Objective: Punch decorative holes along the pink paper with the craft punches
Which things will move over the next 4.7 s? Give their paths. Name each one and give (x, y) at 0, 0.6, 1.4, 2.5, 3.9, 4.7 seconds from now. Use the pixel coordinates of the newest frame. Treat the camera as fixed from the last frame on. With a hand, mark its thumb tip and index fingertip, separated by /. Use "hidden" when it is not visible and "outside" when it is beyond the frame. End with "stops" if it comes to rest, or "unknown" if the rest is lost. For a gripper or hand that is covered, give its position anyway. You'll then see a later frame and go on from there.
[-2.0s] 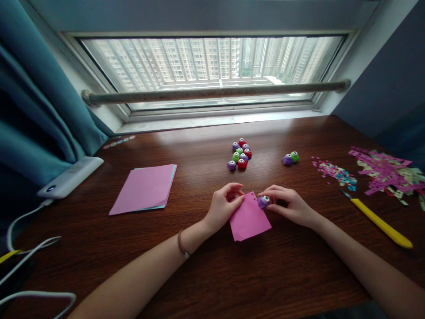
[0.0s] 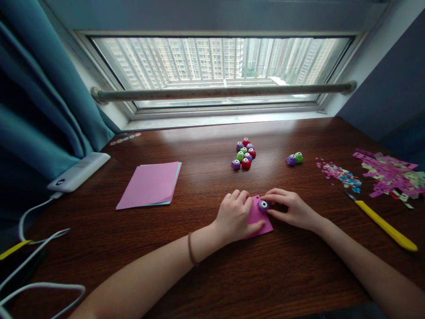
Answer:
left hand: (264, 222)/(252, 205) (266, 222)/(253, 201) (264, 217)/(260, 192) (260, 214)/(265, 199) (254, 214)/(266, 198) (261, 219)/(255, 190)

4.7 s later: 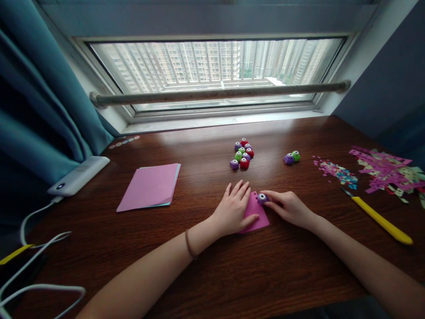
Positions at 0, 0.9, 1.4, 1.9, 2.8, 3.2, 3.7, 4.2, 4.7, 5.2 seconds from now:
small pink paper square: (255, 214) (254, 213) (254, 213) (255, 212) (254, 211) (254, 210) (256, 204) stops
purple craft punch: (262, 198) (288, 170) (291, 167) stops
left hand: (260, 217)/(254, 189) (257, 218)/(252, 196) (257, 218)/(252, 196) (258, 218)/(254, 193) (257, 216)/(253, 190) (257, 214)/(249, 204) (256, 212)/(253, 200) (255, 212)/(252, 198) (256, 213)/(252, 193) (258, 217)/(252, 190)
right hand: (267, 203)/(260, 194) (288, 173)/(290, 168) (285, 176)/(285, 170) (262, 202)/(263, 203) unknown

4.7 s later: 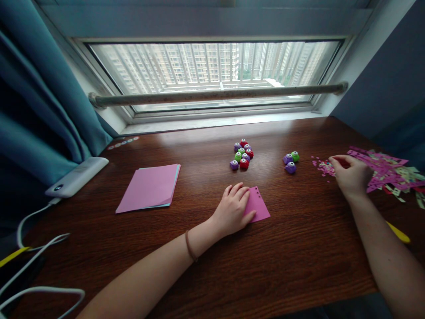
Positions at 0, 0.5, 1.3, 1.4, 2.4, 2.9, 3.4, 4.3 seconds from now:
red craft punch: (244, 164) (244, 164) (244, 164) (244, 164) (261, 177) (268, 190) (267, 192) (264, 195)
right hand: (332, 159)/(333, 158) (330, 159)/(331, 158) (274, 176)/(272, 175) (261, 174)/(260, 172) (261, 181)/(263, 175) (267, 196)/(269, 188) (267, 198)/(267, 191) (266, 202)/(264, 194)

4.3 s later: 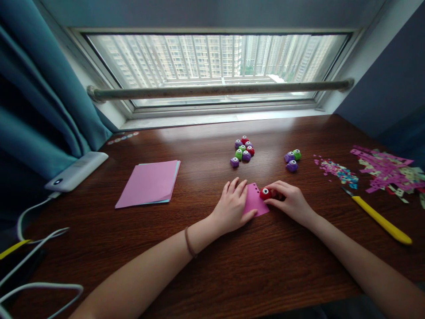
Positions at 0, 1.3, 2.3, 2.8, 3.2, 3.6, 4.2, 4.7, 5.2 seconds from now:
left hand: (257, 211)/(250, 187) (257, 210)/(250, 187) (259, 210)/(266, 191) (261, 210)/(268, 193) (261, 208)/(270, 194) (257, 209)/(270, 195) (258, 208)/(271, 195) (258, 211)/(270, 195) (252, 209)/(266, 192)
right hand: (267, 200)/(264, 192) (267, 201)/(261, 191) (271, 204)/(263, 198) (271, 205)/(264, 202) (270, 207)/(265, 203) (270, 207)/(264, 204) (271, 208)/(264, 204) (271, 209)/(264, 203) (271, 204)/(262, 199)

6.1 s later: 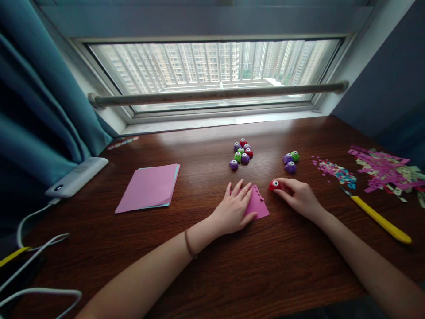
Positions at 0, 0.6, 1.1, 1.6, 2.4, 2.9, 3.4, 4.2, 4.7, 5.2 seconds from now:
small pink paper square: (256, 204) (254, 206) (254, 202) (244, 201) (250, 205) (249, 204) (256, 205) stops
red craft punch: (274, 185) (283, 177) (284, 178) (284, 178) (284, 178) (284, 178) (284, 178) (286, 167) (289, 164) (289, 164)
left hand: (257, 215)/(256, 189) (255, 215)/(253, 184) (256, 213)/(252, 185) (268, 213)/(267, 217) (261, 214)/(261, 221) (260, 210)/(256, 219) (264, 216)/(263, 223) (262, 225)/(266, 219) (259, 222)/(263, 214) (260, 222)/(258, 192)
right hand: (276, 190)/(274, 183) (278, 187)/(276, 177) (263, 200)/(261, 199) (262, 211)/(260, 209) (258, 214)/(260, 209) (292, 177)/(290, 175) (317, 165)/(314, 162) (289, 177)/(285, 167) (289, 178)/(283, 169) (249, 172)/(237, 167)

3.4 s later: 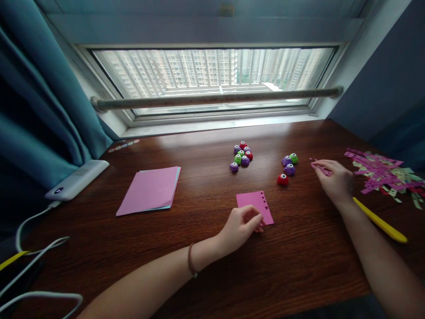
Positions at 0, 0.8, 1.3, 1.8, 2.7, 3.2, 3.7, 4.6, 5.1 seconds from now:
red craft punch: (283, 180) (285, 169) (288, 165) stops
purple craft punch: (234, 167) (234, 167) (234, 167) (234, 167) (272, 192) (275, 197) (274, 201) (270, 205) (269, 206)
left hand: (264, 216)/(264, 224) (262, 226)/(266, 220) (259, 223)/(263, 215) (261, 223)/(258, 193) unknown
right hand: (315, 167)/(312, 164) (289, 179)/(284, 169) (288, 179)/(283, 171) (249, 174)/(238, 169) (272, 199)/(268, 188) (275, 204)/(270, 195) (275, 208)/(271, 201) (274, 211)/(269, 203) (273, 210)/(267, 204)

